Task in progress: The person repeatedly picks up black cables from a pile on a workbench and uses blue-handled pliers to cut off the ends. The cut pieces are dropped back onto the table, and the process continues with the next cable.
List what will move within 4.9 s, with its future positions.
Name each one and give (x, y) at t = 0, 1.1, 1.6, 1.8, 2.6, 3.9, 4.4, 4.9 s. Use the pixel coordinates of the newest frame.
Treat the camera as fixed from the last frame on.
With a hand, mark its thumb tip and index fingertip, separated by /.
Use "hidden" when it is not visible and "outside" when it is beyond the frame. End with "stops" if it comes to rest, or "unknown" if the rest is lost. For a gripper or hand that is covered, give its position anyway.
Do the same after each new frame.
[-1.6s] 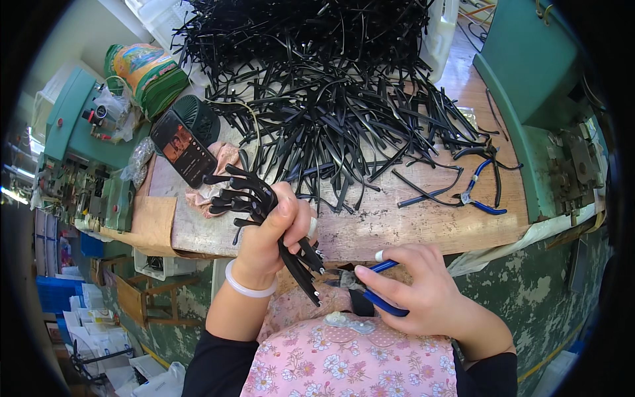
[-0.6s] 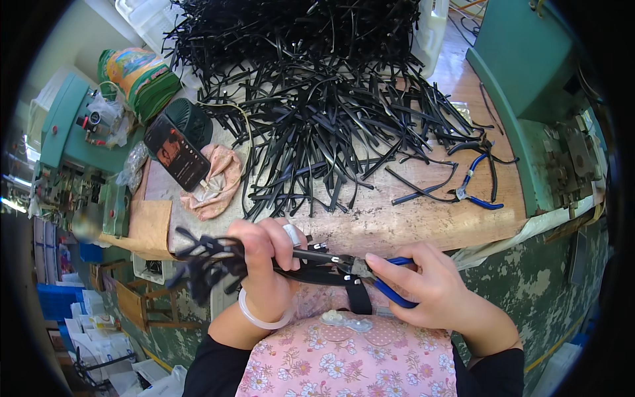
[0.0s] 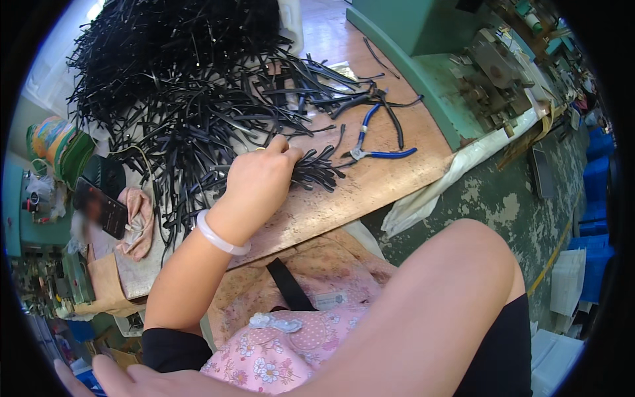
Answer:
blue-handled cutting pliers: (87, 380) (269, 257) (272, 260) (285, 257) (313, 253) (283, 262) (277, 277) (287, 276)
bundle of black cable-like strips: (293, 169) (171, 233) (174, 294) (170, 260) (221, 197) (157, 269) (151, 266) (162, 272)
left hand: (278, 169)/(292, 159) (167, 203)/(185, 238) (164, 308)/(190, 288) (148, 239)/(185, 257) (245, 190)/(242, 183) (141, 259)/(169, 262) (138, 270)/(165, 276) (150, 270)/(178, 277)

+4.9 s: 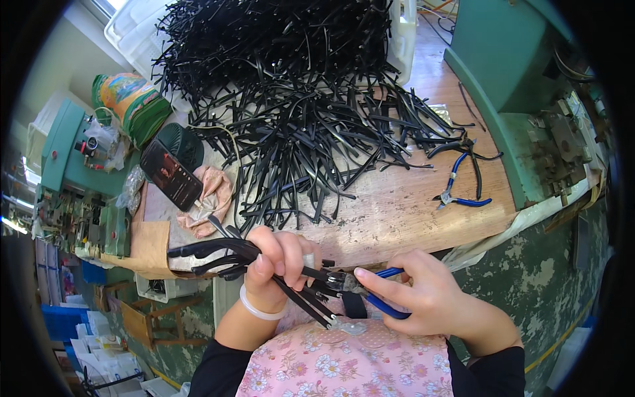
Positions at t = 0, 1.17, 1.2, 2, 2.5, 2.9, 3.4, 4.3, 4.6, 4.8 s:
blue-handled cutting pliers: (369, 289) (352, 276) (351, 276) (353, 281) (352, 273) (360, 274) (349, 287) (356, 289) stops
bundle of black cable-like strips: (263, 262) (270, 235) (269, 236) (256, 296) (226, 275) (180, 244) (170, 250) (157, 272) stops
left hand: (254, 259)/(275, 270) (282, 213)/(282, 231) (281, 216)/(280, 234) (257, 300)/(266, 288) (225, 261)/(237, 257) (188, 232)/(183, 231) (174, 232)/(176, 233) (143, 266)/(157, 280) stops
right hand: (387, 309)/(360, 279) (372, 296)/(346, 263) (371, 296)/(342, 265) (373, 305)/(342, 269) (368, 297)/(346, 258) (368, 301)/(351, 259) (360, 311)/(339, 272) (366, 314)/(345, 273) stops

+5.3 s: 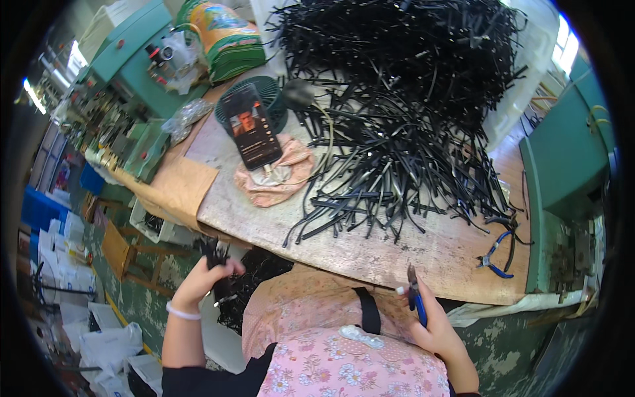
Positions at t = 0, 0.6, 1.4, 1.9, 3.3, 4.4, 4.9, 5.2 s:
blue-handled cutting pliers: (416, 295) (411, 295) (404, 301) (402, 302) (394, 295) (383, 298) (384, 292) (377, 295)
bundle of black cable-like strips: (216, 268) (227, 237) (229, 243) (232, 243) hidden hidden hidden hidden
small bunch of black cable-like strips: hidden hidden hidden hidden hidden (326, 212) (302, 245) (299, 282)
left hand: (231, 268)/(237, 273) (222, 222)/(227, 246) (205, 236)/(215, 256) (217, 230)/(224, 251) (323, 249)/(317, 238) (338, 207)/(334, 252) (307, 238)/(329, 263) (307, 278)/(328, 282)
right hand: (412, 319)/(412, 274) (403, 324)/(400, 283) (399, 328)/(398, 282) (398, 328)/(396, 283) (390, 322)/(387, 275) (390, 323)/(380, 286) (392, 317)/(381, 280) (381, 322)/(375, 281)

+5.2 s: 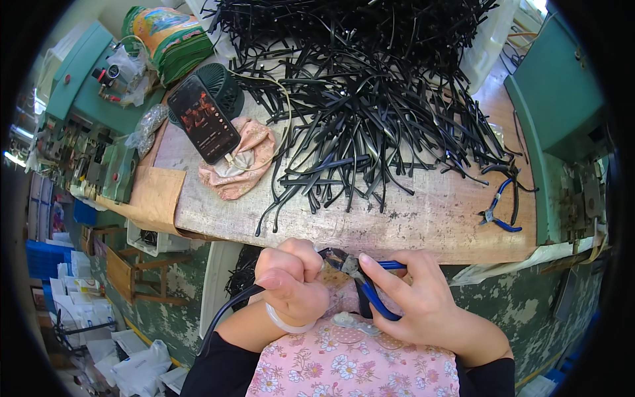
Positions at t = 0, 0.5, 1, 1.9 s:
blue-handled cutting pliers: (365, 278) (379, 285) (388, 265) (374, 275)
small bunch of black cable-like strips: (260, 286) (321, 188) (304, 185) (274, 284)
left hand: (261, 283)/(299, 277) (326, 175)/(327, 184) (319, 182)/(325, 208) (285, 276)/(309, 276)
right hand: (377, 306)/(358, 265) (386, 314)/(376, 266) (392, 293)/(386, 248) (386, 306)/(370, 262)

